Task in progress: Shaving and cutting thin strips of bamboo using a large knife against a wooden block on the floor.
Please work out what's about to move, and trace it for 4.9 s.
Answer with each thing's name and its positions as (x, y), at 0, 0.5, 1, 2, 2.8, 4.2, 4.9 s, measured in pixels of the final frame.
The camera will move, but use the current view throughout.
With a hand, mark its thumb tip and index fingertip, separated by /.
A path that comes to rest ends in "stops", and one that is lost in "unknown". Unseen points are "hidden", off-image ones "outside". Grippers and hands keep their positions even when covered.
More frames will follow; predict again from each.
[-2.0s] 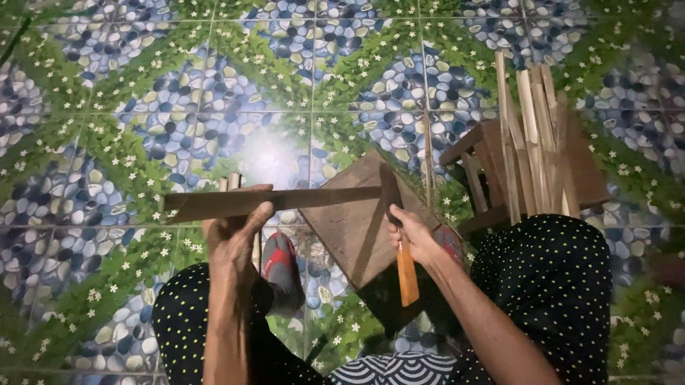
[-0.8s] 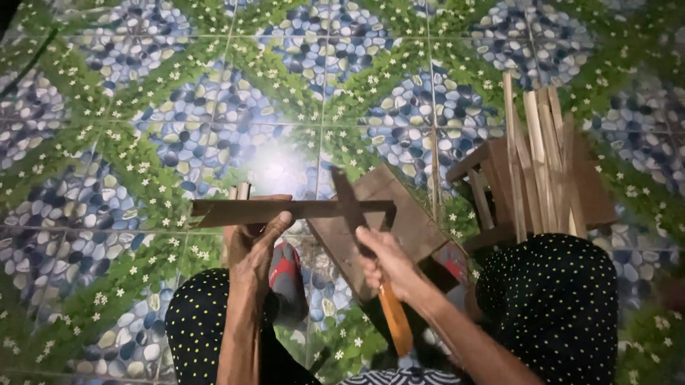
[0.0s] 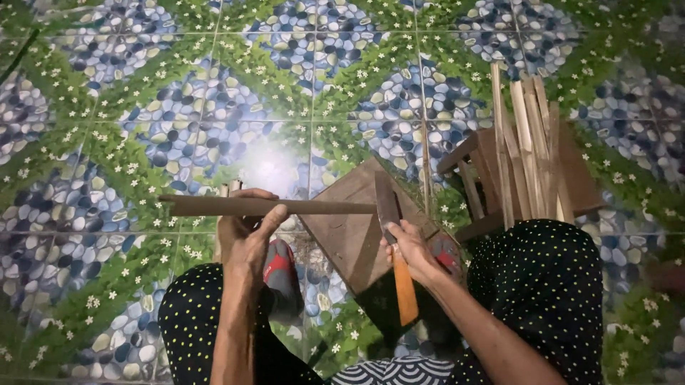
large knife with orange handle: (395, 247) (388, 243) (389, 243) (389, 245) (353, 253) (366, 246) (355, 243)
left hand: (287, 207)/(269, 196) (279, 197)/(257, 196) (276, 202)/(255, 202) (276, 199)/(257, 201) (278, 200)/(257, 203) (280, 203)/(262, 210) (288, 193)/(270, 200)
right hand: (387, 224)/(390, 225) (385, 220)/(384, 228) (386, 218)/(385, 225) (383, 219)/(381, 228) (346, 223)/(345, 235) (361, 219)/(359, 230) (350, 215)/(349, 228)

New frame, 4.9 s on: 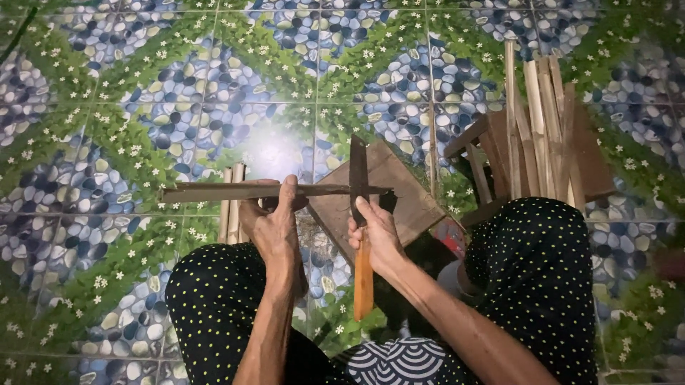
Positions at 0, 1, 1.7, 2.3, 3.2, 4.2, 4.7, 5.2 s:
large knife with orange handle: (361, 227) (358, 222) (347, 228) (390, 228) (394, 232) (390, 227) (392, 224) (381, 228)
wide dark bamboo strip: (277, 191) (278, 191) (279, 189) (271, 190) (284, 189) (288, 176) stops
left hand: (293, 173)/(275, 181) (290, 178)/(274, 195) (295, 177)/(278, 189) (283, 178)/(264, 179) (299, 163)/(285, 171) (296, 176)/(284, 168) (306, 159)/(291, 156) (302, 163)/(284, 174)
right hand: (356, 198)/(354, 211) (351, 195)/(348, 209) (341, 200)/(339, 212) (382, 203)/(380, 214) (385, 202)/(383, 213) (383, 200)/(380, 210) (385, 198)/(380, 208) (375, 201)/(369, 213)

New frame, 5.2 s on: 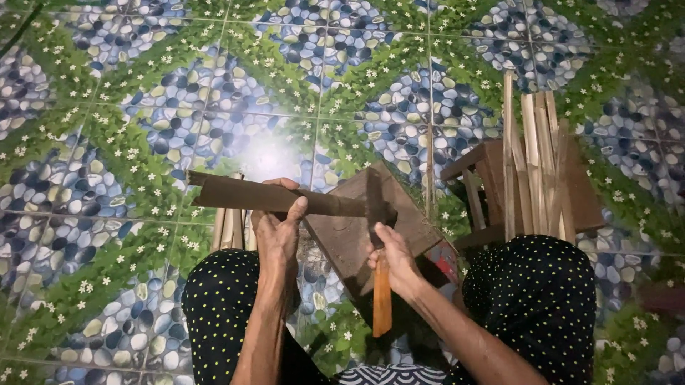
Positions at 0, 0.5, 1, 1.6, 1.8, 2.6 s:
large knife with orange handle: (379, 252) (399, 246) (397, 247) (386, 225) (382, 220) (422, 217)
wide dark bamboo strip: (290, 201) (294, 202) (297, 208) (292, 204) (308, 197) (377, 175)
left hand: (306, 189)/(288, 197) (314, 196)/(302, 184) (318, 194)/(307, 184) (333, 203)/(317, 204) (358, 206)/(342, 203) (352, 229)/(340, 207)
right hand: (374, 225)/(367, 236) (394, 221)/(389, 231) (390, 220)/(387, 230) (370, 218)/(377, 217) (362, 221)/(372, 211) (394, 215)/(401, 213)

